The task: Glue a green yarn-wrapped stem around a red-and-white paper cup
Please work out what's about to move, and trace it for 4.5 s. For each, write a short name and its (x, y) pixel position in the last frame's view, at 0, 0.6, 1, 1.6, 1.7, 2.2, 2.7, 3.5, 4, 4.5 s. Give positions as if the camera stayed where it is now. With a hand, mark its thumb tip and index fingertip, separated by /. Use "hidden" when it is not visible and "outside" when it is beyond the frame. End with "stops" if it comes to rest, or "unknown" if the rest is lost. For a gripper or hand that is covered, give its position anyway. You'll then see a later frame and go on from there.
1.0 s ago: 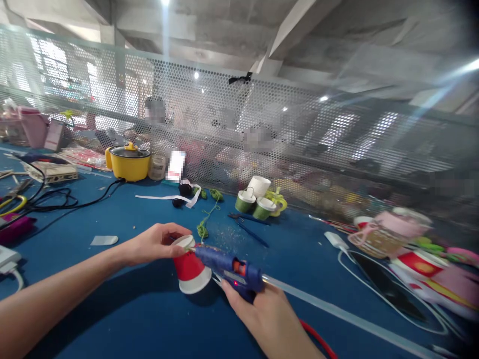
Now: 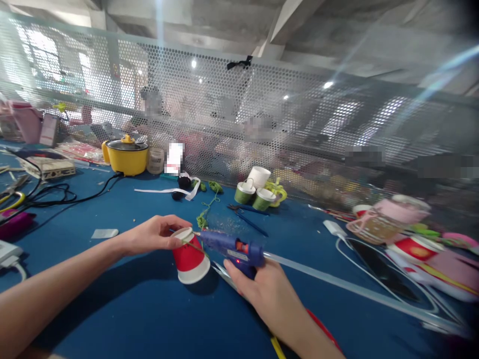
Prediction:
blue hot glue gun: (237, 249) (232, 258) (236, 248) (233, 256) (232, 257) (236, 248) (235, 248) (234, 247) (246, 229) (254, 246)
left hand: (184, 243)/(194, 231) (184, 243)/(194, 230) (183, 244)/(193, 229) (183, 244)/(193, 229) (183, 244)/(193, 229) (181, 246)/(193, 227) (181, 245)/(193, 227) (180, 247)/(192, 226) (177, 242)/(189, 220) (178, 247)/(191, 226)

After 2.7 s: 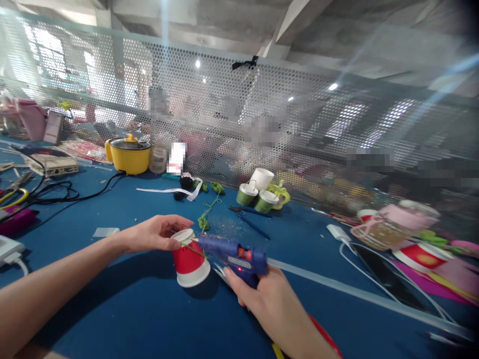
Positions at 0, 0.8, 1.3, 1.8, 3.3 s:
red-and-white paper cup: (190, 260) (189, 261) (185, 254) (185, 263) (186, 282)
blue hot glue gun: (238, 251) (237, 250) (249, 232) (257, 249) (257, 249)
left hand: (183, 246)/(194, 228) (181, 247)/(194, 226) (179, 242)/(190, 221) (180, 248)/(193, 227) (179, 259)/(199, 241)

